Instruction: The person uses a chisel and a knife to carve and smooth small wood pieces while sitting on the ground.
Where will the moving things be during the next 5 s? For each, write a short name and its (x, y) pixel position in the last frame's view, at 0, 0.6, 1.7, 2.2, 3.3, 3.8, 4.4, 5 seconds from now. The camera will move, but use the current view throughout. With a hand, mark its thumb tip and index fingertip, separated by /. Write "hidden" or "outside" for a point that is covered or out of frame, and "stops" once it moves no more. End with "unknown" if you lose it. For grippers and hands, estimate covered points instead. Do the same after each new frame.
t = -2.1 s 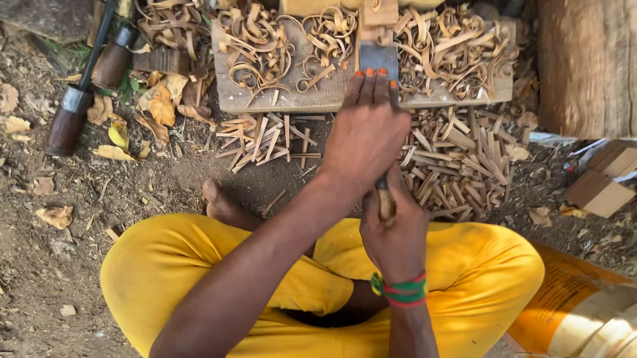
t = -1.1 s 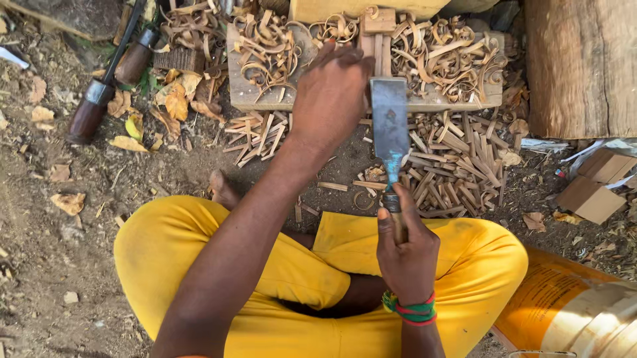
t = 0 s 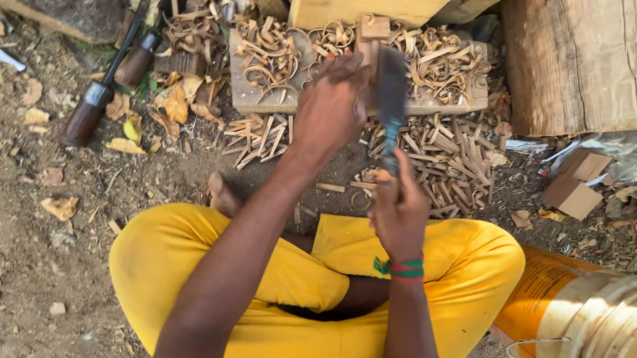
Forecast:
wide flat chisel with wooden handle: (391, 129) (404, 162) (407, 162) (394, 161) (382, 159) (388, 158) (379, 161) (370, 107)
left hand: (352, 94)/(370, 69) (371, 101)/(380, 73) (365, 97)/(393, 65) (342, 88)/(372, 67) (350, 95)/(372, 65) (345, 92)/(370, 65) (377, 141)/(379, 111) (366, 114)/(376, 75)
right hand: (381, 174)/(392, 148) (393, 209)/(406, 187) (392, 211)/(408, 187) (383, 211)/(401, 183) (377, 210)/(390, 184) (391, 204)/(399, 183) (379, 205)/(387, 183) (358, 155)/(375, 127)

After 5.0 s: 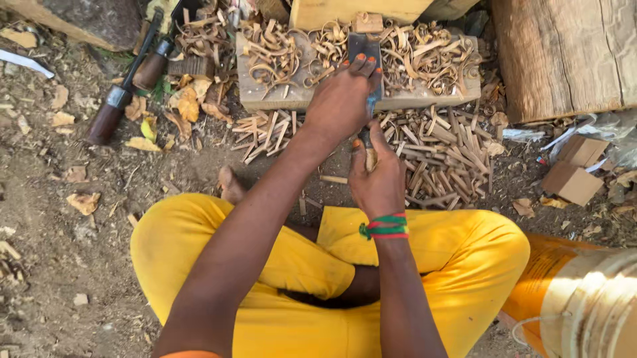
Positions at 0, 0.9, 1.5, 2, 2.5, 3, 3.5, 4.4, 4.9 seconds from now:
wide flat chisel with wooden handle: (369, 104) (388, 152) (386, 163) (381, 158) (382, 157) (383, 155) (383, 156) (378, 138) (369, 110)
left hand: (366, 112)/(374, 75) (333, 71)/(352, 53) (344, 86)/(363, 70) (341, 86)/(361, 67) (344, 85)/(362, 67) (342, 89)/(362, 67) (346, 91)/(360, 68) (378, 130)/(375, 117) (361, 97)/(375, 76)
right hand: (359, 149)/(374, 123) (386, 195)/(395, 173) (384, 208)/(392, 187) (380, 201)/(388, 181) (381, 202)/(389, 180) (382, 202)/(390, 180) (383, 202)/(391, 180) (378, 184)/(389, 158) (363, 151)/(374, 126)

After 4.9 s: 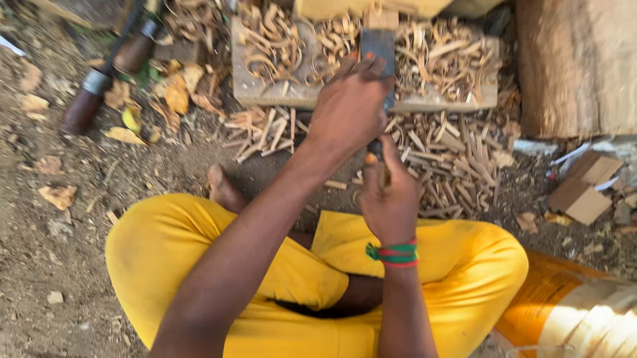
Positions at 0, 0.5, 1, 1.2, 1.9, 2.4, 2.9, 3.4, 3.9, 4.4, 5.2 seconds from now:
wide flat chisel with wooden handle: (377, 111) (429, 159) (398, 150) (399, 151) (406, 154) (410, 163) (390, 161) (386, 160) (386, 160) (387, 159) (381, 141)
left hand: (370, 95)/(387, 73) (356, 86)/(376, 69) (347, 83)/(370, 71) (341, 85)/(368, 70) (363, 86)/(371, 67) (349, 80)/(376, 61) (348, 92)/(377, 60) (355, 94)/(376, 61) (355, 95)/(374, 62) (356, 93)/(374, 63) (385, 129)/(384, 97)
right hand: (369, 156)/(382, 129) (410, 201)/(423, 180) (386, 193)/(399, 169) (388, 193)/(401, 168) (399, 198)/(408, 173) (394, 213)/(412, 184) (382, 208)/(396, 181) (378, 208)/(391, 181) (378, 208)/(391, 183) (380, 205)/(392, 180) (375, 201)/(391, 175)

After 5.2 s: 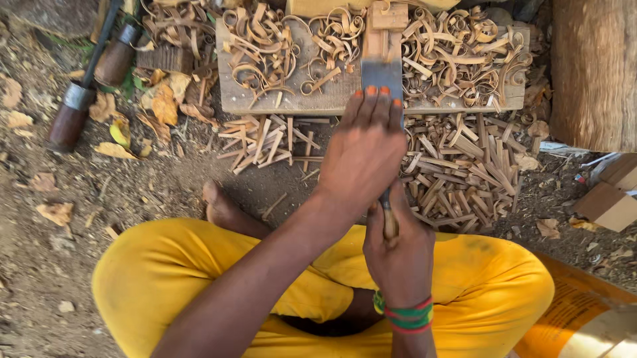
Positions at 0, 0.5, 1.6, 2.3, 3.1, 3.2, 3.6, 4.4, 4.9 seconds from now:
wide flat chisel with wooden handle: (385, 149) (384, 117) (400, 167) (390, 153) (426, 173) (411, 175) (400, 174) (402, 174) (399, 169)
left hand: (390, 135)/(389, 100) (385, 104)/(396, 72) (354, 89)/(373, 64) (387, 125)/(387, 96) (350, 99)/(384, 67) (353, 88)/(382, 65) (368, 82)/(368, 72) (362, 75)/(382, 56) (360, 87)/(383, 55)
right hand: (378, 215)/(396, 186) (375, 176)/(392, 139) (392, 220)/(406, 193) (377, 205)/(392, 174) (410, 225)/(425, 195) (397, 228)/(411, 201) (385, 225)/(405, 196) stops

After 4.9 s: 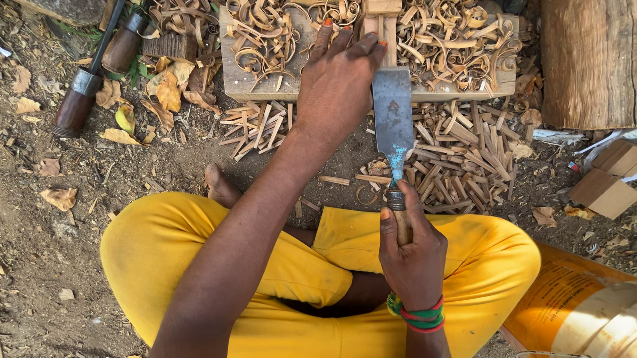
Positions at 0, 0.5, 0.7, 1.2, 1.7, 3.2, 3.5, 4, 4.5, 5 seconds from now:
wide flat chisel with wooden handle: (396, 155) (394, 155) (394, 154) (383, 88) (408, 113) (382, 101) (450, 131) (405, 148) (397, 153) (394, 155)
left hand: (358, 79)/(380, 47) (369, 98)/(379, 67) (388, 124)/(392, 95) (381, 74)/(382, 53) (332, 95)/(355, 69) (357, 84)/(383, 49) (381, 67)/(396, 43) (360, 74)/(371, 65) (363, 69)/(372, 48) (345, 74)/(373, 44)
right hand: (384, 209)/(400, 182) (383, 210)/(396, 179) (381, 207)/(396, 175) (370, 155)/(388, 120) (391, 165)/(404, 135) (369, 154)/(385, 118) (426, 183)/(437, 155) (390, 196)/(408, 171) (385, 205)/(401, 181) (382, 207)/(399, 182)

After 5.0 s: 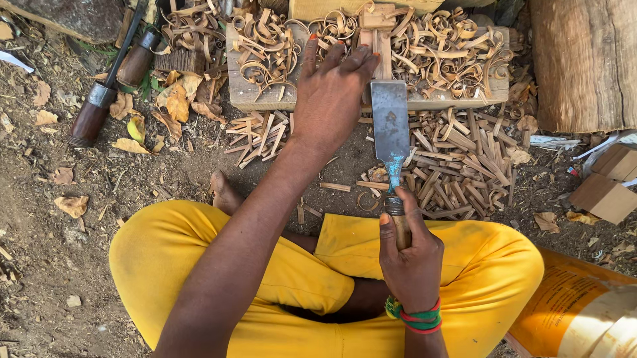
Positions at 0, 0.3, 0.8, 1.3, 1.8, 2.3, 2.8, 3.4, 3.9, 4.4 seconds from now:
wide flat chisel with wooden handle: (393, 163) (391, 159) (388, 154) (381, 115) (408, 165) (399, 163) (394, 160) (385, 146) (383, 107) (397, 156)
left hand: (345, 87)/(371, 59) (352, 90)/(373, 59) (368, 132)/(375, 102) (369, 90)/(377, 67) (350, 96)/(384, 67) (363, 82)/(377, 66) (353, 88)/(379, 60) (375, 118)/(376, 99) (364, 93)/(384, 55) (349, 81)/(380, 62)
right hand: (383, 214)/(399, 190) (381, 212)/(396, 186) (378, 207)/(390, 173) (370, 170)/(384, 133) (394, 214)/(409, 187) (385, 212)/(402, 186) (384, 211)/(398, 185) (374, 199)/(388, 165) (370, 160)/(384, 126) (386, 205)/(402, 179)

